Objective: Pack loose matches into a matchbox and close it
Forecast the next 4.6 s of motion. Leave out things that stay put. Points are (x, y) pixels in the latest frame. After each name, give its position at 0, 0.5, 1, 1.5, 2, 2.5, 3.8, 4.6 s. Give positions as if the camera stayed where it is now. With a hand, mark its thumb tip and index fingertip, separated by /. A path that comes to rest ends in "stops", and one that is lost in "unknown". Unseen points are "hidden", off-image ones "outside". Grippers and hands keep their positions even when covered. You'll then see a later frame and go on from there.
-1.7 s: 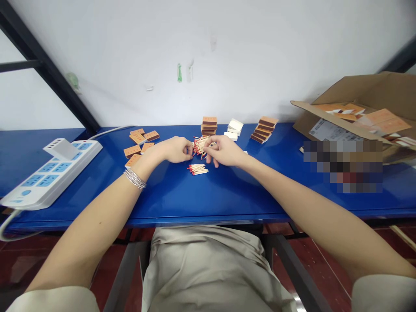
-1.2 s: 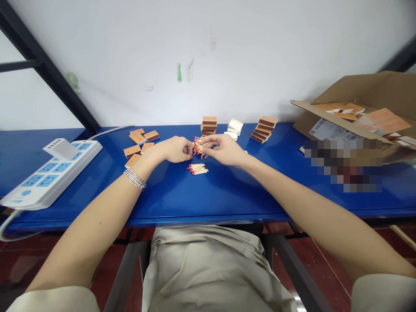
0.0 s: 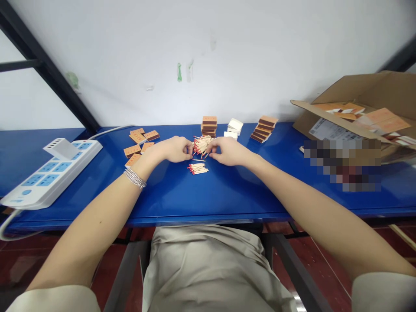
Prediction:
right hand: (214, 155)/(207, 155) (212, 157)/(210, 160) (213, 152)/(207, 152) (210, 154)/(206, 153) (210, 153)/(209, 155) (216, 157)/(213, 159) (206, 162)/(202, 163) (209, 156)/(206, 157)

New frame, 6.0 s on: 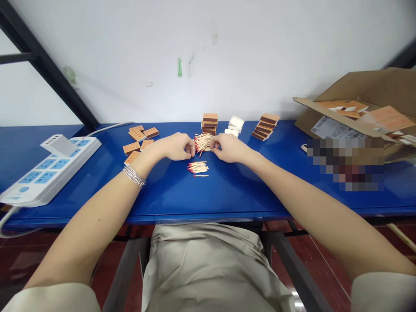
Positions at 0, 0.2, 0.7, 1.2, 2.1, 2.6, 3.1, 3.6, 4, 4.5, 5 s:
white matchbox tray: (245, 152) (245, 152) (245, 152) (245, 152) (245, 152) (245, 152) (245, 152) (226, 169) (229, 171) stops
small bunch of red-tipped matches: (198, 167) (198, 167) (198, 167) (198, 167) (201, 167) (199, 166) (202, 169) (205, 173) (205, 173) (204, 168) (216, 158)
left hand: (186, 157)/(192, 158) (186, 156)/(192, 157) (186, 157)/(192, 158) (185, 157)/(192, 157) (200, 173)/(193, 164) (196, 170)/(193, 164) (198, 174)/(196, 169) (200, 178)/(198, 172) (201, 176)/(197, 172) (200, 174)/(195, 171) (217, 164)/(209, 164)
right hand: (215, 149)/(212, 151) (215, 150)/(213, 154) (213, 153)/(210, 153) (217, 149)/(215, 153) (201, 179)/(201, 164) (202, 172)/(203, 165) (226, 151)/(228, 142) (227, 179)/(221, 167) (207, 173)/(205, 163) (204, 173)/(205, 173) (221, 163)/(221, 163)

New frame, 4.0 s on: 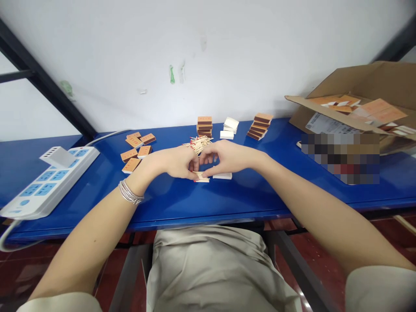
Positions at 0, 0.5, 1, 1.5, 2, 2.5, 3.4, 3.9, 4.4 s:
small bunch of red-tipped matches: (202, 176) (201, 171) (211, 161) (219, 167) (223, 169) stops
left hand: (198, 180)/(194, 176) (197, 177)/(193, 175) (213, 166)/(206, 167) (223, 172)/(218, 170) (222, 173)/(219, 172) (217, 171)/(218, 172) (208, 172)/(209, 173) (216, 165)/(218, 166) (220, 168)/(219, 169)
right hand: (204, 177)/(201, 167) (201, 177)/(203, 176) (217, 165)/(217, 165) (224, 174)/(227, 171) (234, 172)/(231, 169) (230, 173)/(230, 172) (226, 174)/(230, 174) (229, 175)/(230, 175) (227, 172)/(232, 167)

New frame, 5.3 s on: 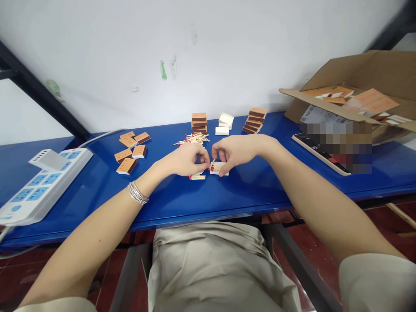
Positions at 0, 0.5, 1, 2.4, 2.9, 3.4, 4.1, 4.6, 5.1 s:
white matchbox tray: (219, 168) (220, 169) (220, 169) (213, 161) (210, 152) (212, 153) (203, 148) (207, 153) (212, 162)
small bunch of red-tipped matches: (218, 167) (219, 168) (219, 168) (213, 160) (209, 152) (211, 153) (203, 148) (207, 153) hidden
left hand: (205, 167)/(208, 167) (204, 167)/(209, 169) (203, 167)/(208, 168) (206, 171)/(204, 160) (206, 163)/(200, 152) (201, 157)/(197, 146) (185, 147)/(189, 144) (186, 148)/(189, 146) (194, 181)/(189, 169)
right hand: (219, 177)/(217, 163) (219, 164)/(216, 162) (217, 166)/(212, 162) (218, 158)/(220, 157) (211, 163)/(208, 150) (212, 164)/(211, 152) (203, 159)/(199, 143) (208, 165)/(206, 151) (207, 173)/(203, 159)

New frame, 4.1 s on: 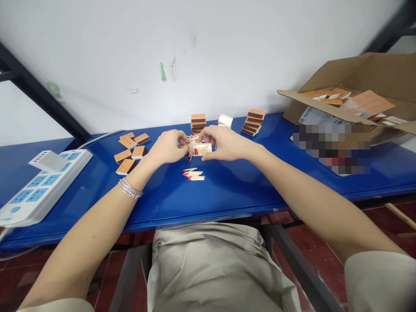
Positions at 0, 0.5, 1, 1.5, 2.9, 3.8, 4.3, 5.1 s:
white matchbox tray: (203, 149) (207, 154) (212, 163) hidden (214, 164) stops
left hand: (185, 148)/(189, 145) (186, 149)/(189, 147) (194, 182)/(189, 170) (191, 176)/(190, 174) (201, 155)/(203, 156) (203, 165)/(206, 160) (206, 159)/(207, 160) (213, 168)/(212, 161)
right hand: (203, 160)/(199, 144) (208, 166)/(205, 152) (206, 174)/(203, 160) (198, 174)/(199, 173) (218, 162)/(220, 162) (218, 162)/(215, 160) (219, 168)/(213, 155) (215, 164)/(212, 156)

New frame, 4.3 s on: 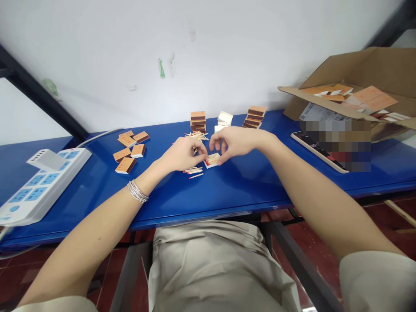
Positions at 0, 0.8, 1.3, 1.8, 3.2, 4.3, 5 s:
small bunch of red-tipped matches: (194, 172) (194, 172) (194, 172) (195, 171) (213, 158) (214, 160) (214, 162)
left hand: (205, 157)/(206, 158) (212, 166)/(211, 159) (190, 157)/(187, 157) (194, 179)/(189, 170) (214, 160)/(212, 159) (214, 164)/(213, 159) (203, 164)/(204, 164)
right hand: (218, 166)/(213, 153) (214, 161)/(211, 154) (213, 167)/(208, 155) (217, 172)/(209, 158) (220, 163)/(220, 161) (226, 159)/(223, 161) (220, 163)/(219, 162)

